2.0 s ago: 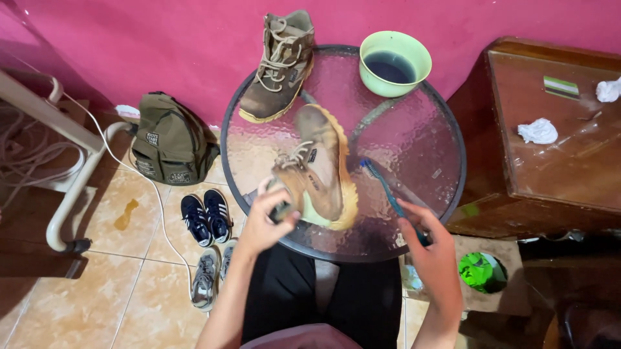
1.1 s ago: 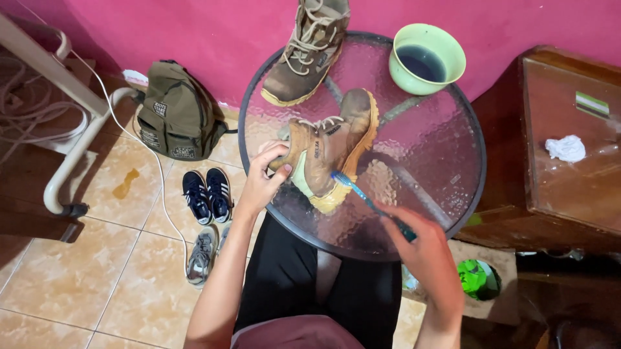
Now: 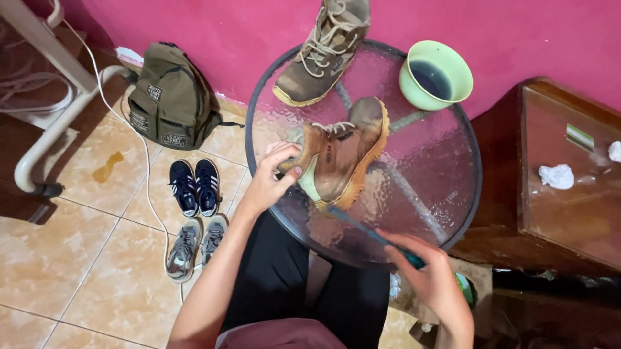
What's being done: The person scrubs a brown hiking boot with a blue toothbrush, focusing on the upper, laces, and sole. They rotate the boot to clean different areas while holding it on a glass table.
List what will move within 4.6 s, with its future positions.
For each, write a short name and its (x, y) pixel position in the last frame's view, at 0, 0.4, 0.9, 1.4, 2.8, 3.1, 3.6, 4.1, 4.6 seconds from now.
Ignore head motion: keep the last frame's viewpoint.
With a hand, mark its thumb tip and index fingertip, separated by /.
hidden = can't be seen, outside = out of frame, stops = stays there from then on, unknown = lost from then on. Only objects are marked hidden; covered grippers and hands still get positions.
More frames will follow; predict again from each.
brown hiking boot with yellow sole: (340, 157) (338, 158) (336, 158) (333, 158) (339, 158) (361, 135) (367, 114) stops
blue toothbrush: (375, 236) (380, 218) (365, 224) (364, 222) (376, 197) (414, 160) (407, 146) (414, 153) (403, 152)
left hand: (300, 168)/(301, 159) (300, 167)/(298, 162) (306, 166)/(296, 165) (310, 165)/(287, 171) (310, 163)/(292, 169) (334, 132)/(326, 126) (344, 112)/(337, 81) (347, 114)/(341, 79) (348, 115)/(340, 85)
right hand: (386, 251)/(377, 232) (390, 235)/(383, 216) (376, 239)/(366, 224) (376, 240)/(367, 220) (380, 215)/(377, 202) (418, 179)/(418, 167) (412, 165)/(412, 159) (400, 164)/(406, 161) (393, 163)/(399, 158)

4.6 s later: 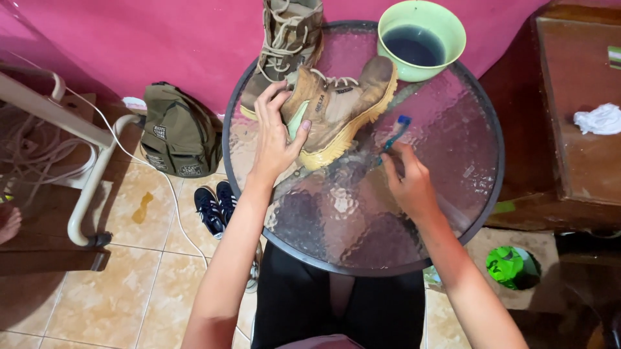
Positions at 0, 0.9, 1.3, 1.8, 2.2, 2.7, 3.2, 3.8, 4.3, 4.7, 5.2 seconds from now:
brown hiking boot with yellow sole: (335, 111) (340, 111) (334, 109) (329, 110) (336, 109) (354, 135) (321, 109) (334, 132) (337, 131) (339, 118) (342, 117)
blue toothbrush: (390, 142) (371, 140) (381, 132) (367, 141) (365, 139) (390, 144) (371, 149) (358, 152) (353, 149) (362, 130) (347, 135)
left hand: (310, 122)/(293, 92) (312, 122)/(299, 100) (305, 120)/(289, 101) (303, 121)/(278, 102) (330, 165)/(321, 119) (327, 163)/(305, 124) (284, 146)/(260, 131) (299, 142)/(275, 120) (330, 169)/(273, 103) (327, 153)/(291, 101) (329, 149)/(296, 97)
right hand: (381, 156)/(387, 149) (389, 156)/(387, 143) (398, 150)/(395, 141) (384, 162)/(388, 159) (382, 157)/(382, 146) (392, 161)/(394, 149) (374, 172)/(378, 161) (372, 171)/(368, 162) (364, 170)/(362, 156) (375, 152)/(372, 141) (362, 155)/(359, 142)

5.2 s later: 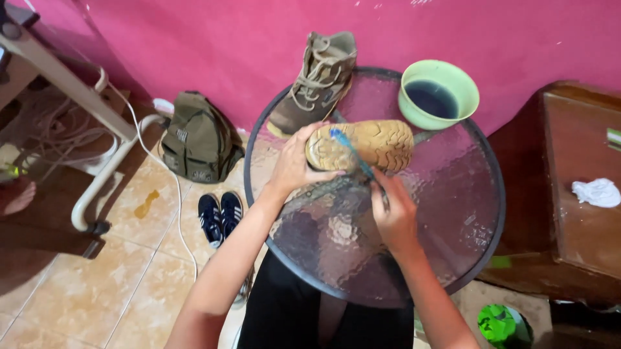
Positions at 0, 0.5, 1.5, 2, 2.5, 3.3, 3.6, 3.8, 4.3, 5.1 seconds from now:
blue toothbrush: (361, 164) (367, 160) (369, 162) (366, 179) (365, 181) (352, 177) (352, 182) (357, 175) (354, 186) (340, 194)
left hand: (343, 174)/(321, 123) (343, 176)/(321, 127) (342, 176)/(322, 128) (342, 172)/(318, 126) (342, 172)/(316, 126) (347, 177)/(325, 133) stops
right hand: (372, 185)/(371, 172) (379, 186)/(376, 171) (378, 182)/(377, 170) (376, 198)/(376, 188) (373, 205)/(374, 194) (365, 198)/(364, 187) (365, 202)/(364, 191) (369, 197)/(367, 186) (371, 207)/(367, 195) (340, 219)/(342, 210)

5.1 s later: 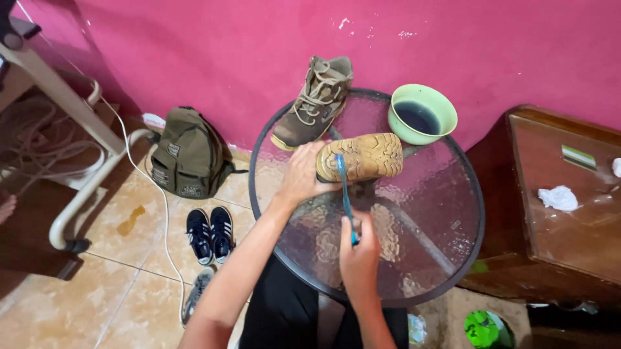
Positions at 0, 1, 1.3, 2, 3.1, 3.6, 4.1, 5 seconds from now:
brown hiking boot with yellow sole: (357, 159) (363, 163) (364, 165) (367, 169) (363, 167) (361, 164) (356, 160) (357, 167)
blue toothbrush: (346, 199) (350, 208) (352, 209) (372, 211) (368, 215) (359, 232) (367, 217) (373, 206)
left hand: (347, 185)/(329, 143) (351, 199)/(335, 159) (351, 203)/(336, 166) (352, 205)/(343, 169) (349, 205)/(335, 168) (351, 200)/(336, 161) (346, 197)/(331, 157) (348, 203)/(333, 164)
right hand: (346, 222)/(348, 214) (340, 233)/(342, 238) (344, 232)/(345, 235) (368, 232)/(369, 227) (365, 236)/(362, 232) (357, 258)/(358, 250) (364, 235)/(364, 229) (373, 225)/(372, 222)

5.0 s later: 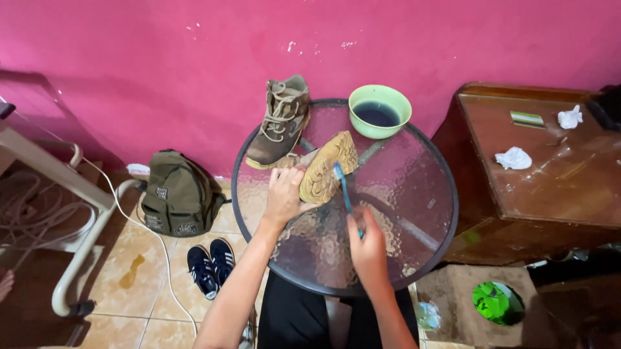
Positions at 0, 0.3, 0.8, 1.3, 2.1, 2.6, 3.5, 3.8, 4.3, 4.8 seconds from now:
blue toothbrush: (347, 200) (345, 197) (336, 212) (340, 217) (339, 219) (340, 219) (336, 215) (344, 206) (341, 197) (329, 214)
right hand: (351, 217)/(350, 215) (349, 215)/(347, 213) (339, 232)/(337, 232) (346, 238)/(344, 232) (345, 239)/(343, 230) (343, 238)/(342, 230) (341, 234)/(337, 226) (347, 226)/(345, 222) (347, 216)/(345, 212) (337, 234)/(333, 223)

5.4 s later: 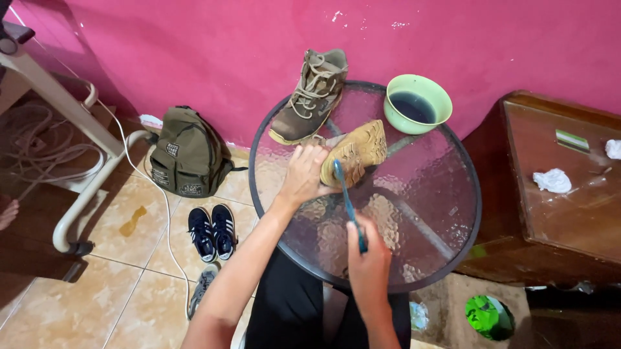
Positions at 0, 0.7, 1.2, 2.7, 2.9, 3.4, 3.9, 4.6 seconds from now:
blue toothbrush: (349, 206) (352, 197) (358, 213) (369, 193) (369, 198) (360, 198) (367, 190) (360, 200)
right hand: (352, 227)/(352, 217) (353, 220)/(354, 209) (359, 235)/(359, 228) (373, 207)/(373, 198) (372, 213)/(371, 204) (363, 218)/(363, 208) (367, 211)/(367, 201) (361, 220)/(357, 212)

